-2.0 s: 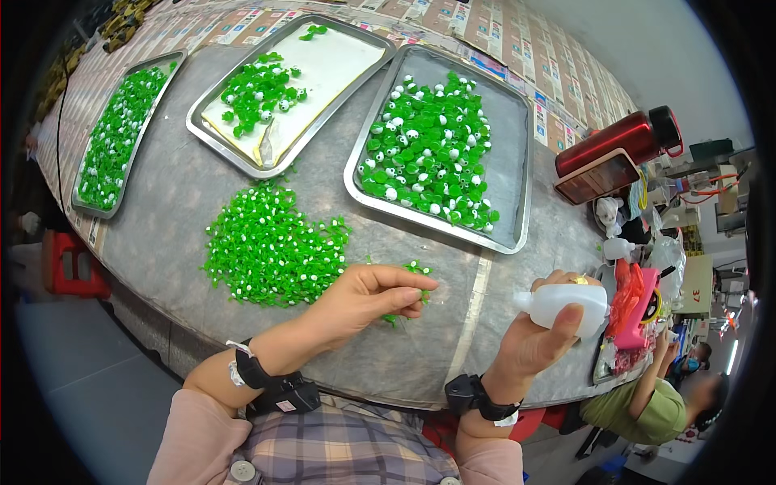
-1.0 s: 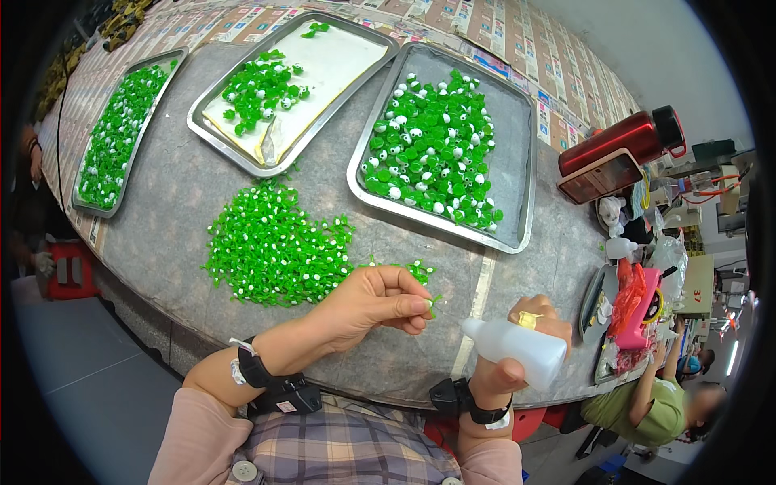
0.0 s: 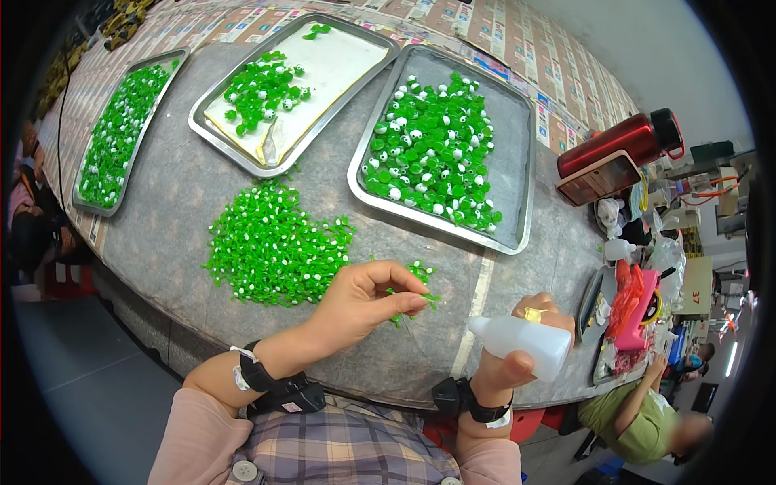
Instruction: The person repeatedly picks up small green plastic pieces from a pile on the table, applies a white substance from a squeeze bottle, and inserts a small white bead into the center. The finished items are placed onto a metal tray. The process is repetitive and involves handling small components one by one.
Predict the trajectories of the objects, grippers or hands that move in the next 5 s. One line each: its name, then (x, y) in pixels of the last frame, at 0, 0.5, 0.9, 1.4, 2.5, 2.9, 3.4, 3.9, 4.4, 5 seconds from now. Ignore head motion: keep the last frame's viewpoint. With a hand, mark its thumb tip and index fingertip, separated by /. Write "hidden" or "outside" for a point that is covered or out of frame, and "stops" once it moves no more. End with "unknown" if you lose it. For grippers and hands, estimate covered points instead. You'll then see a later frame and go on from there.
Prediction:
translucent white squeeze bottle: (524, 342) (532, 337) (570, 262) (554, 270) stops
small green plastic sprig: (430, 298) (432, 301) (429, 292) (426, 290) (420, 280) (421, 279) (421, 283) (418, 277) (423, 280) (421, 289)
left hand: (418, 299)/(424, 292) (419, 299)/(424, 291) (417, 292)/(421, 285) (411, 292)/(414, 284) (406, 277)/(413, 271) (406, 275)/(412, 270) (409, 279)/(415, 275) (403, 275)/(411, 273) (408, 277)/(414, 274) (415, 296)/(415, 286)
right hand: (512, 365)/(535, 321) (532, 348)/(546, 311) (571, 261)/(584, 248) (570, 249)/(582, 239) (430, 294)/(433, 275) (431, 300)/(435, 279) (427, 303)/(446, 254) (433, 291)/(436, 259) (443, 290)/(450, 271) (438, 294)/(436, 270)

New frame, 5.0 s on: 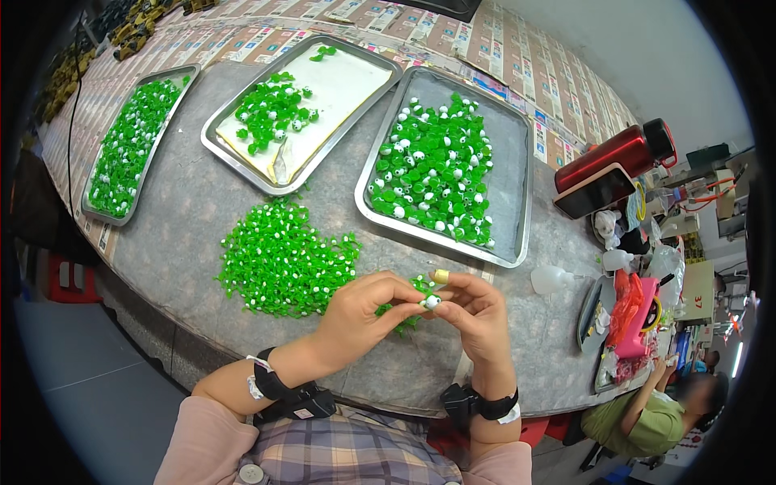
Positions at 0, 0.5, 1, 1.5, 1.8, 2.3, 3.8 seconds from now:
translucent white squeeze bottle: (549, 280) (549, 280) (549, 280) (549, 280) (549, 280) (581, 306) (516, 328)
white bead with green base: (432, 302) (426, 286) hidden hidden hidden hidden hidden
small green plastic sprig: hidden hidden (414, 321) (435, 329) (422, 299) (422, 306) (426, 309)
left hand: (417, 307)/(417, 298) (411, 286)/(410, 286) (370, 239)/(380, 217) (427, 330)/(435, 319) (410, 300)/(417, 293) (411, 301)/(418, 299) (415, 302)/(420, 306)
right hand: (439, 305)/(436, 283) (438, 295)/(433, 279) (424, 327)/(428, 316) (483, 309)/(484, 302) (560, 284)/(576, 272) (586, 328)/(591, 288) (485, 348)/(536, 304)

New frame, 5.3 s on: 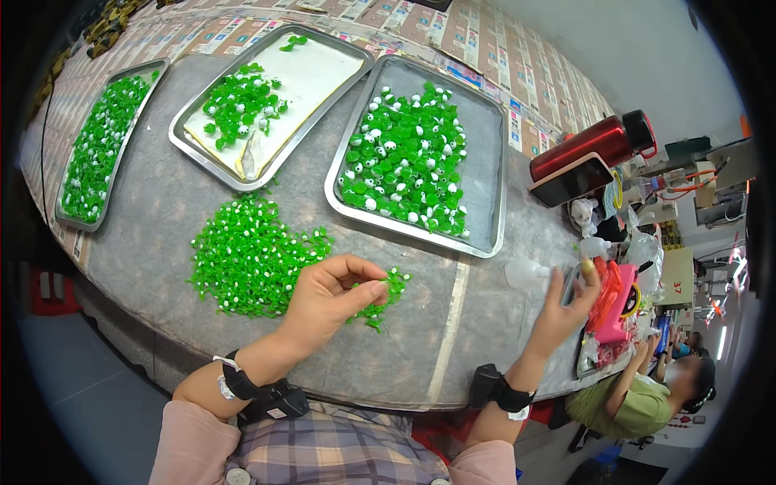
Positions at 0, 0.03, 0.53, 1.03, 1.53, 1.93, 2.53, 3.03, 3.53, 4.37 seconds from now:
small green plastic sprig: (387, 285) (386, 285) (396, 292) (394, 285) (396, 286) (394, 295) (293, 141) hidden hidden hidden
white bead with green base: hidden hidden (477, 230) (404, 287) (406, 289) (403, 294) (298, 132) hidden hidden hidden
small green plastic sprig: hidden hidden hidden hidden hidden hidden hidden (411, 290) (418, 282) (385, 281)
left hand: (379, 286)/(380, 277) (380, 286)/(381, 277) (384, 295)/(389, 287) (381, 286)/(389, 281) (385, 290)/(388, 285) (387, 299)/(386, 289) (280, 156)/(287, 149) (387, 360)/(387, 346) (405, 342)/(405, 328) (378, 273)/(387, 277)
right hand: (543, 271)/(560, 259) (552, 269)/(569, 260) (478, 239)/(481, 228) (413, 295)/(414, 274) (408, 296)/(414, 281) (408, 299)/(406, 277) (471, 281)/(474, 268) (419, 301)/(419, 284) (428, 285)/(433, 274) (501, 296)/(510, 289)

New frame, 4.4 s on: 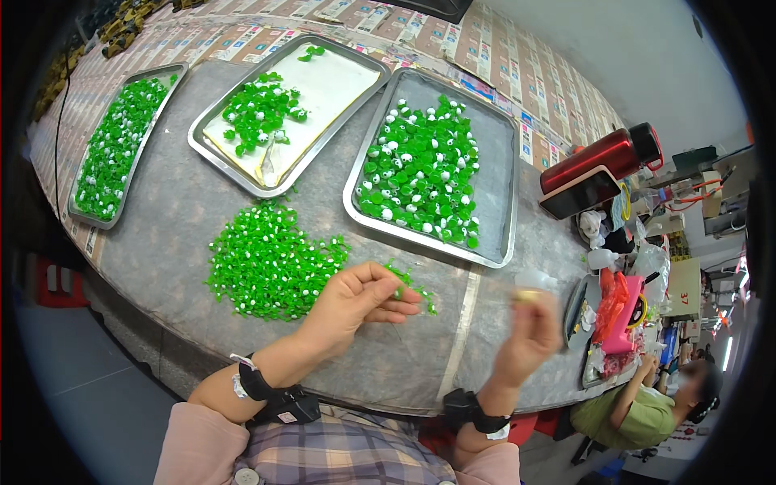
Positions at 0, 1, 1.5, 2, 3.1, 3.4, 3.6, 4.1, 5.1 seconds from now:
translucent white squeeze bottle: (532, 280) (545, 311) (500, 331) (514, 327) (579, 329) (574, 323) (567, 318) (535, 321) (513, 318)
small green plastic sprig: (401, 289) (414, 308) (415, 312) hidden hidden hidden hidden hidden hidden
left hand: (395, 281)/(403, 285) (403, 300)/(410, 298) (404, 302)/(408, 302) (403, 296)/(402, 301) (401, 289)/(403, 281) (419, 304)/(419, 291) (422, 308)/(424, 304) (409, 291)/(414, 293) unknown
right hand: (512, 306)/(520, 299) (550, 331)/(563, 292) (476, 353)/(524, 311) (504, 349)/(533, 308) (599, 341)/(580, 316) (590, 336)/(577, 307) (583, 331)/(574, 301) (551, 339)/(548, 296) (524, 335)/(524, 301)

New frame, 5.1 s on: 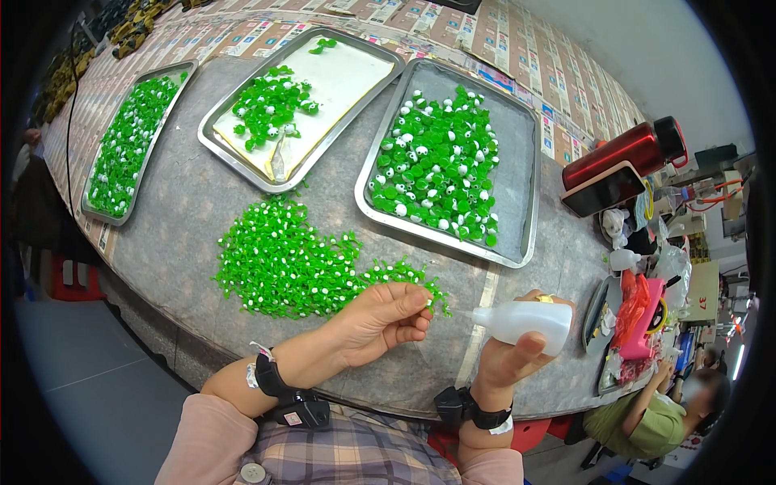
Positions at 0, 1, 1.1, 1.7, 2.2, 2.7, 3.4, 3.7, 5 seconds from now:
translucent white squeeze bottle: (529, 324) (533, 330) (536, 327) (535, 327) (537, 334) (579, 297) (562, 279) stops
small green plastic sprig: hidden (432, 303) (431, 300) (430, 300) (433, 308) (426, 297) (397, 263) (404, 266) (428, 299)
white bead with green base: hidden hidden hidden hidden hidden hidden hidden (489, 234) (439, 302)
right hand: (538, 345)/(541, 305) (545, 347)/(545, 312) (548, 346)/(547, 310) (543, 348)/(550, 310) (554, 355)/(544, 320) (587, 306)/(593, 287) (538, 258)/(546, 246) (498, 242)/(498, 232) (444, 310)/(447, 292)

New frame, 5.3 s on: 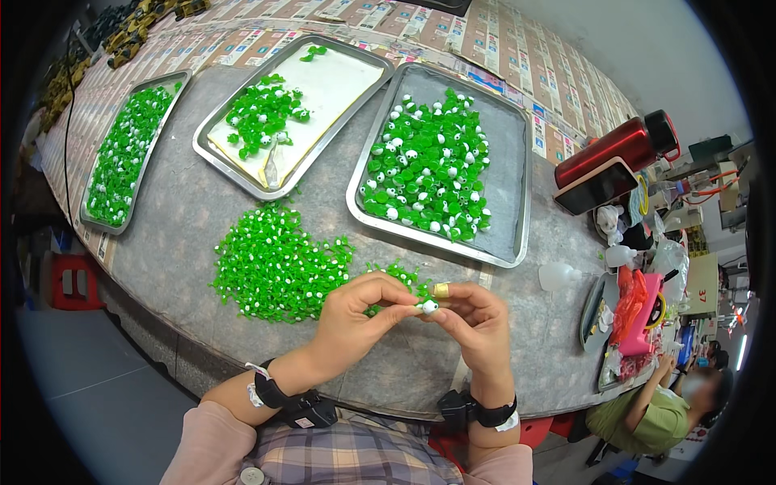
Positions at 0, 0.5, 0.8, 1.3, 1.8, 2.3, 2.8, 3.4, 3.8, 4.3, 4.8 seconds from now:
translucent white squeeze bottle: (557, 276) (557, 276) (557, 276) (557, 276) (557, 276) (557, 276) (557, 276) (557, 276) (557, 276) (579, 312) (517, 340)
small green plastic sprig: (420, 306) (421, 314) (420, 312) (426, 316) (343, 227) (316, 195) hidden hidden hidden hidden hidden
white bead with green base: (429, 307) (431, 314) (430, 312) (436, 316) (354, 225) (323, 186) hidden hidden hidden hidden hidden
small green plastic sprig: hidden hidden hidden hidden (441, 310) (441, 310) (441, 310) (433, 323) (424, 322) (418, 309) (422, 313)
left hand: (410, 310)/(411, 303) (413, 321)/(411, 310) (413, 318)/(410, 309) (419, 324)/(415, 314) (334, 228)/(333, 235) (305, 194)/(312, 206) (299, 201)/(318, 191) (428, 327)/(437, 321) (414, 317)/(422, 310) (407, 301)/(413, 298) (411, 306)/(414, 305)
right hand: (434, 313)/(436, 293) (437, 317)/(430, 299) (438, 314)/(429, 298) (443, 319)/(436, 296) (483, 290)/(481, 271) (461, 293)/(461, 279) (459, 307)/(464, 299) (443, 336)/(443, 323) (585, 288)/(610, 281) (578, 337)/(586, 296) (496, 365)/(538, 320)

